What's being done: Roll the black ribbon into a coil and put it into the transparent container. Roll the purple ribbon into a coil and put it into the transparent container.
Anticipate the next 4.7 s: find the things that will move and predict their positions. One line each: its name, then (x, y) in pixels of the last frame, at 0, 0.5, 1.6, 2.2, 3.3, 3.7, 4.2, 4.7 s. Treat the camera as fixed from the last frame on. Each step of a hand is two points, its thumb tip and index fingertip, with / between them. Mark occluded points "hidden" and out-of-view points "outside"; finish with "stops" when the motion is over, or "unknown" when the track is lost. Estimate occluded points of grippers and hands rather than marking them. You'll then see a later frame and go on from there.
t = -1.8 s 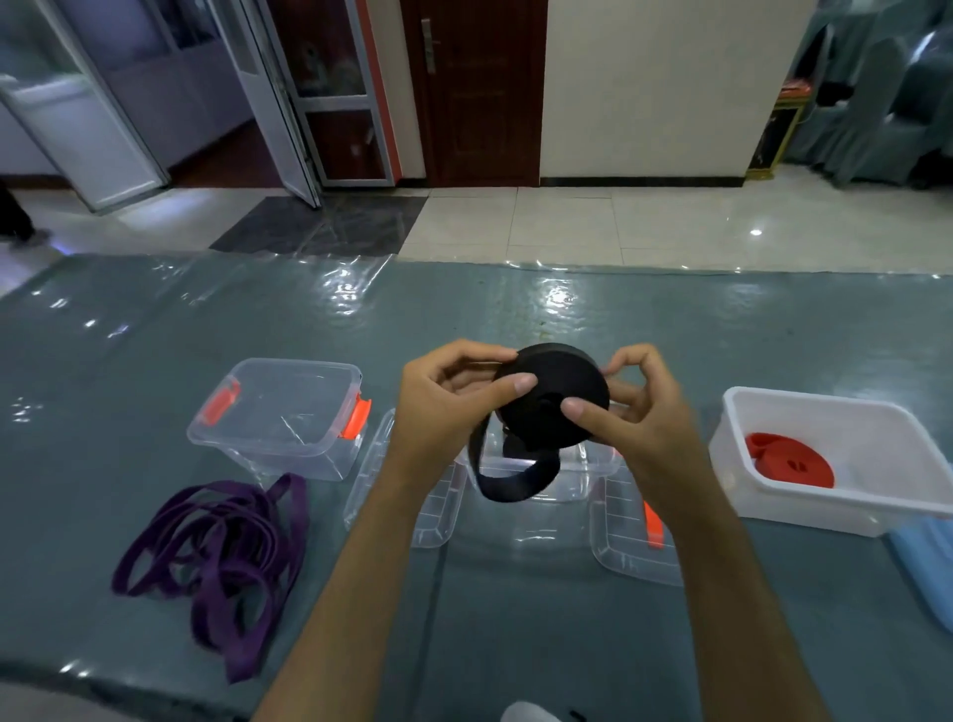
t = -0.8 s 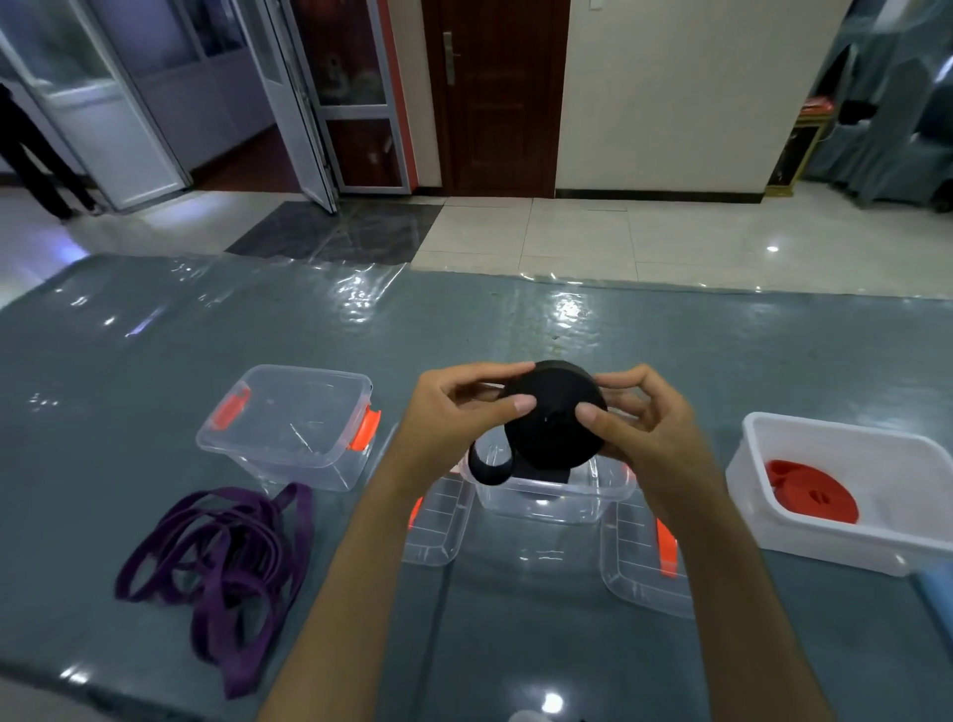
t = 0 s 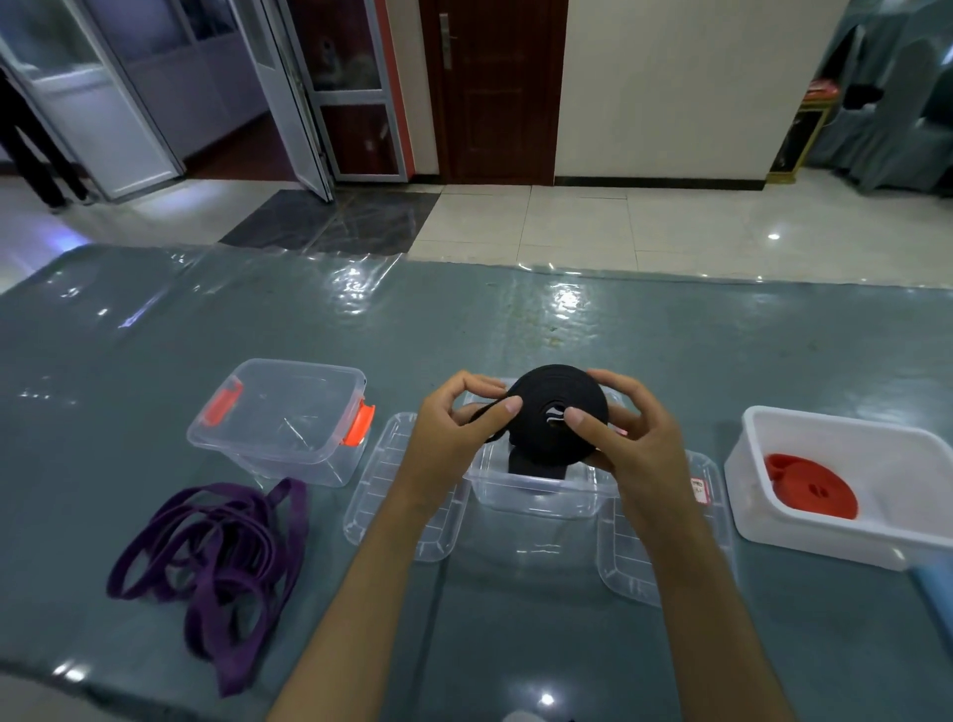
black ribbon: (555, 415) (557, 404) (534, 451) stops
purple ribbon: (217, 563) (217, 563) (217, 563) (217, 563) (234, 567) (226, 573) (190, 475) (192, 452)
left hand: (511, 405)/(501, 402) (523, 408)/(516, 401) (513, 448)/(512, 437) (440, 518)/(444, 513) (169, 540)/(181, 538) (156, 594)/(210, 527) (146, 470)/(156, 446) (139, 436)/(142, 380)
right hand: (567, 416)/(585, 376) (565, 408)/(595, 395) (543, 453)/(545, 441) (538, 518)/(535, 499) (179, 648)/(264, 561) (202, 563)/(218, 542) (129, 418)/(138, 384) (151, 371)/(141, 366)

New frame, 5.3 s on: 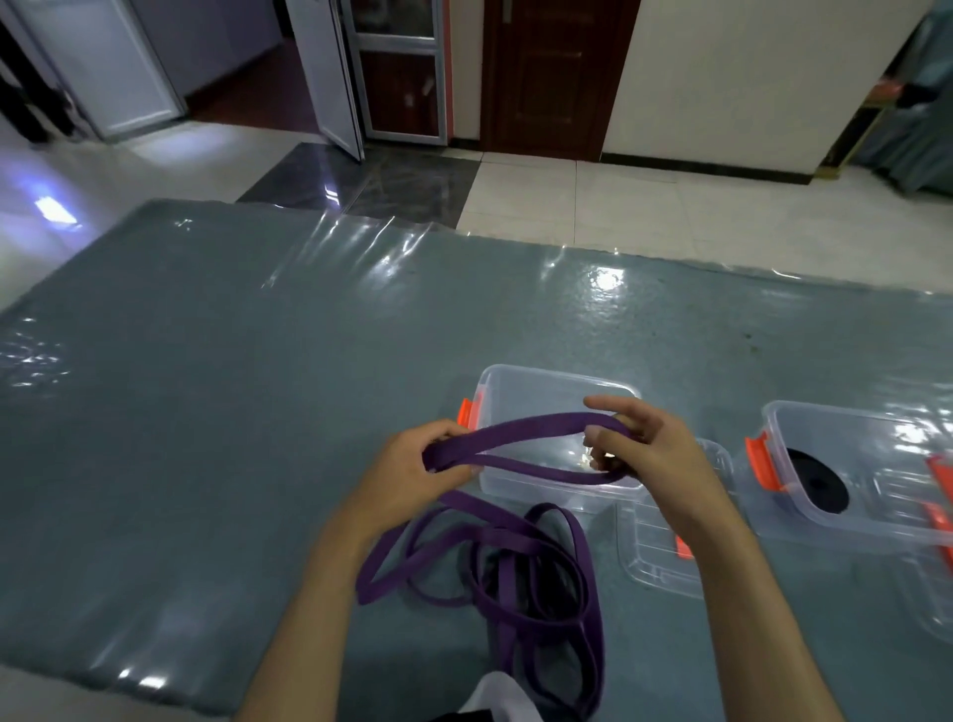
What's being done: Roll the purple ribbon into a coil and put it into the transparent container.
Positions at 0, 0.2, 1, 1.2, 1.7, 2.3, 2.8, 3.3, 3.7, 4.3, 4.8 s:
purple ribbon: (499, 441) (491, 439) (491, 470) (478, 443) (513, 424) (535, 397) (536, 385) (565, 374) (559, 369) (548, 344) (554, 346)
left hand: (481, 466)/(481, 446) (466, 468)/(470, 447) (484, 508)/(467, 496) (480, 489)/(458, 466) (555, 396)/(552, 343) (562, 410)/(569, 362) (554, 398)/(550, 377) (576, 391)/(565, 369) (557, 383)/(565, 345) (547, 345)/(529, 299) (539, 341)/(540, 310)
right hand: (588, 433)/(587, 400) (610, 434)/(599, 409) (601, 430)/(592, 383) (593, 385)/(576, 355) (559, 372)/(536, 340) (563, 367)/(573, 352) (577, 367)/(583, 355) (592, 379)/(575, 384) (593, 377)/(573, 374) (578, 365)/(578, 349) (570, 362)/(578, 361)

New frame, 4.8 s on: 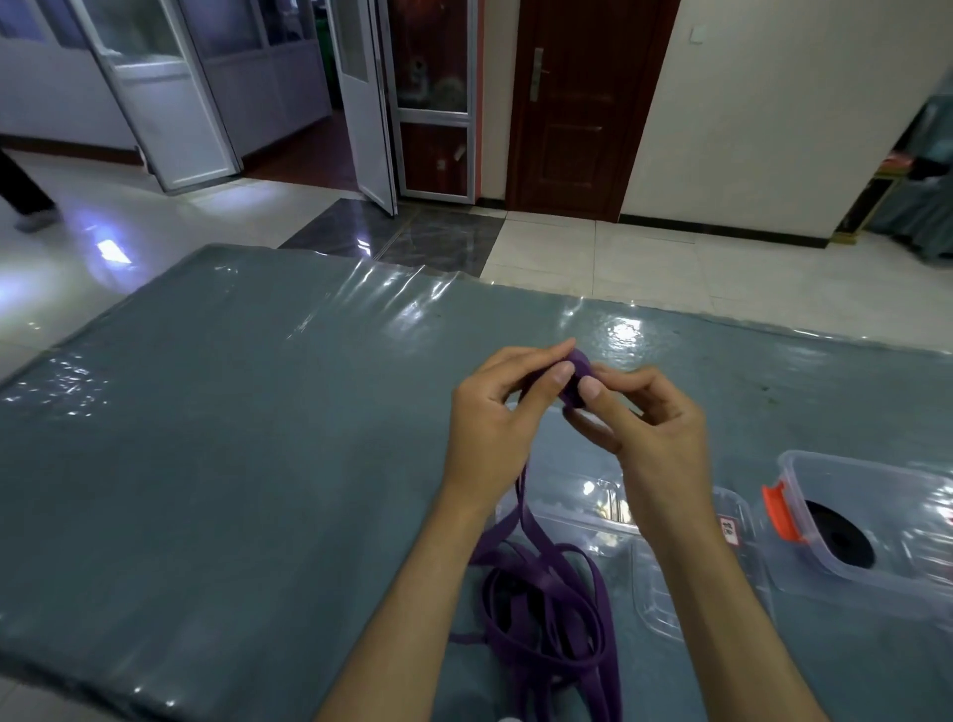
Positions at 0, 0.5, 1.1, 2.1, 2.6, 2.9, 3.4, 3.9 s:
purple ribbon: (573, 378) (580, 380) (578, 380) (553, 397) (553, 388) (559, 375) (531, 391) (565, 385)
left hand: (560, 369)/(562, 343) (564, 374)/(565, 346) (566, 389)/(563, 364) (556, 403)/(550, 370) (546, 390)/(537, 358) (536, 380)/(538, 346) (522, 379)/(510, 356) (541, 398)/(539, 357)
right hand: (588, 389)/(594, 389) (595, 387)/(605, 389) (599, 382)/(600, 368) (575, 401)/(579, 392) (563, 399)/(589, 399) (570, 388)/(589, 374) (545, 405)/(569, 390) (575, 387)/(590, 345)

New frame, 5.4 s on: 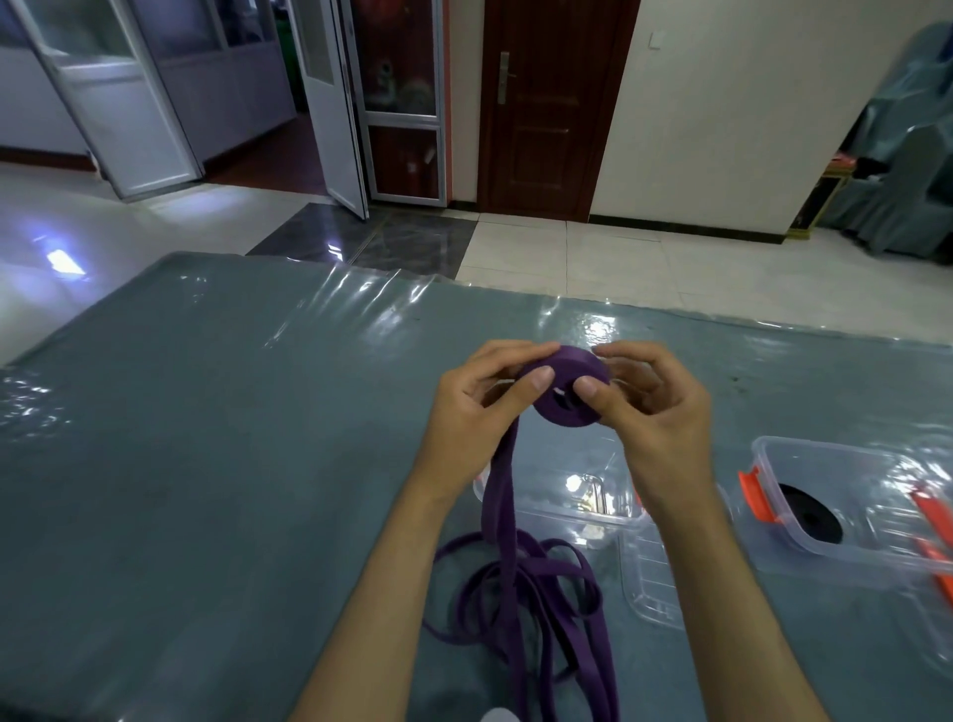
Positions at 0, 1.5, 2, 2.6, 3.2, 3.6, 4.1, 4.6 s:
purple ribbon: (567, 386) (563, 399) (542, 400) (595, 308) (619, 118) (603, 135) (574, 352) (522, 464)
left hand: (545, 376)/(552, 346) (541, 407)/(548, 359) (517, 396)/(516, 348) (535, 329)/(531, 279) (556, 149)/(546, 108) (544, 150)/(529, 80) (540, 371)/(535, 307) (489, 445)/(471, 420)
right hand: (581, 384)/(598, 356) (572, 399)/(578, 367) (562, 404)/(566, 366) (633, 318)/(659, 284) (673, 116)/(705, 77) (653, 135)/(685, 95) (614, 362)/(627, 315) (546, 459)/(568, 421)

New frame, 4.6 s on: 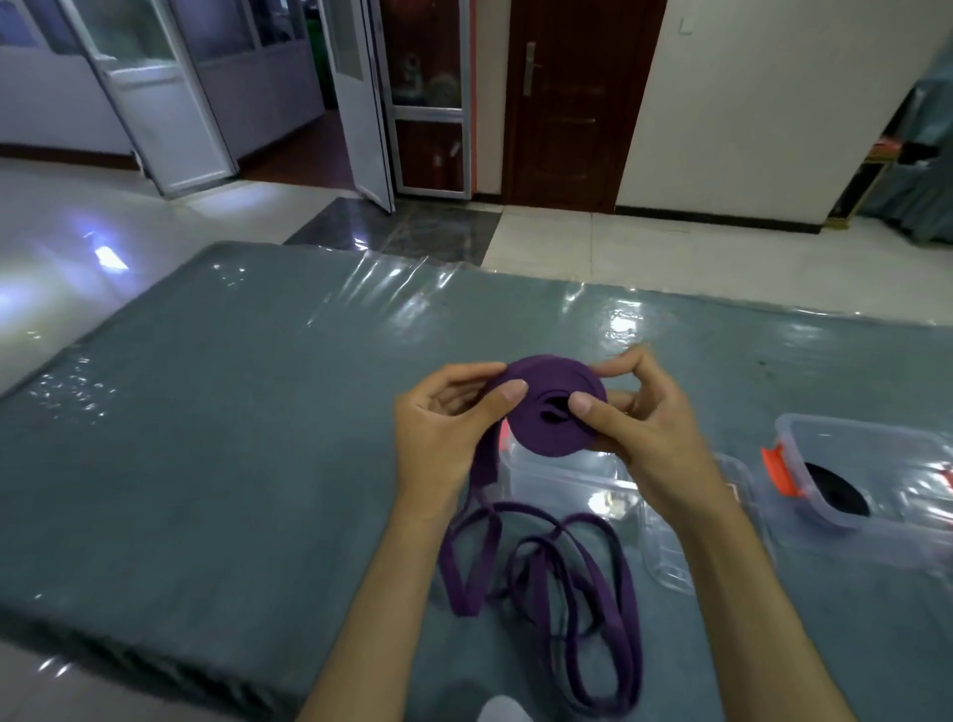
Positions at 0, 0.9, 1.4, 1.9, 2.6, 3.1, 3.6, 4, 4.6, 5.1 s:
purple ribbon: (551, 405) (543, 372) (570, 397) (569, 404) (611, 394) (619, 397) (590, 396) (587, 390) (587, 403) (585, 412)
left hand: (521, 386)/(504, 366) (521, 362)/(506, 344) (540, 389)/(531, 365) (544, 409)/(544, 364) (565, 378)/(567, 359) (577, 403)/(578, 357) (551, 390)/(552, 353) (553, 394)/(553, 345) (556, 387)/(546, 356) (560, 403)/(549, 388)
right hand: (573, 399)/(593, 368) (565, 375)/(575, 350) (587, 388)/(596, 343) (598, 391)/(601, 374) (619, 391)/(623, 344) (624, 387)/(640, 355) (601, 399)/(620, 359) (598, 388)/(615, 350) (591, 405)/(591, 355) (593, 409)/(619, 374)

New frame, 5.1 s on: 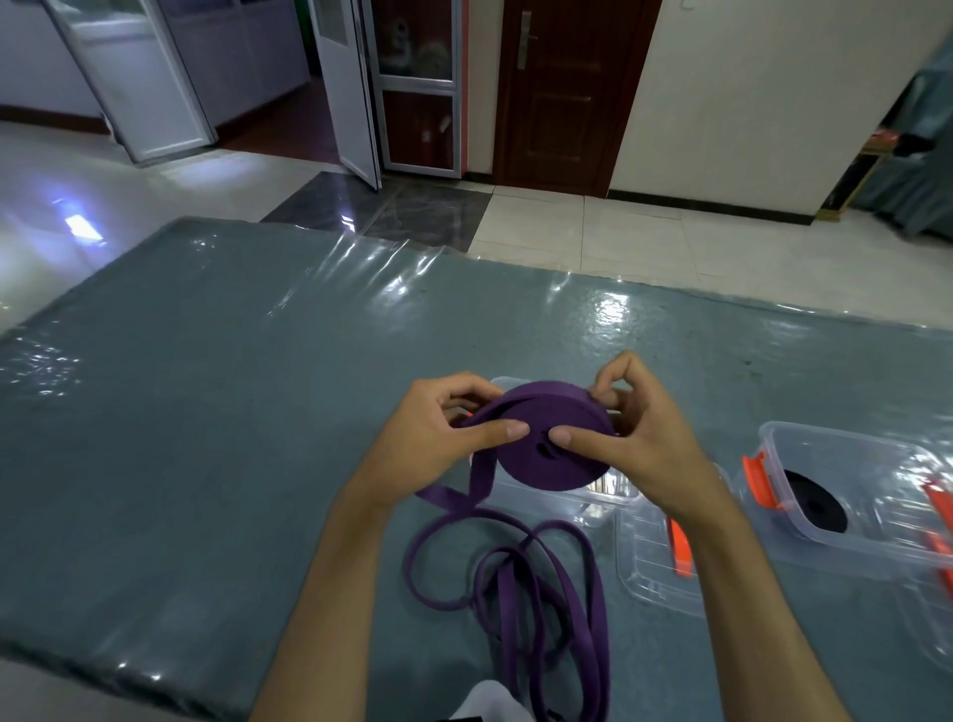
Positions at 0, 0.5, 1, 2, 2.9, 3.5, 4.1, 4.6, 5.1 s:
purple ribbon: (551, 436) (598, 413) (612, 408) (538, 468) (530, 463) (545, 444) (566, 445) (577, 432) (586, 421)
left hand: (523, 425)/(513, 406) (477, 429)/(481, 444) (462, 459)/(459, 431) (511, 459)/(511, 433) (503, 423)/(495, 408) (502, 424)/(501, 397) (523, 439)/(526, 408) (532, 425)/(536, 406) (548, 425)/(541, 419)
right hand: (558, 435)/(590, 393) (601, 398)/(616, 359) (619, 392)/(640, 355) (558, 430)/(530, 412) (559, 411)/(550, 412) (556, 424)/(561, 381) (563, 434)/(584, 394) (577, 423)/(595, 386) (589, 408)/(617, 395)

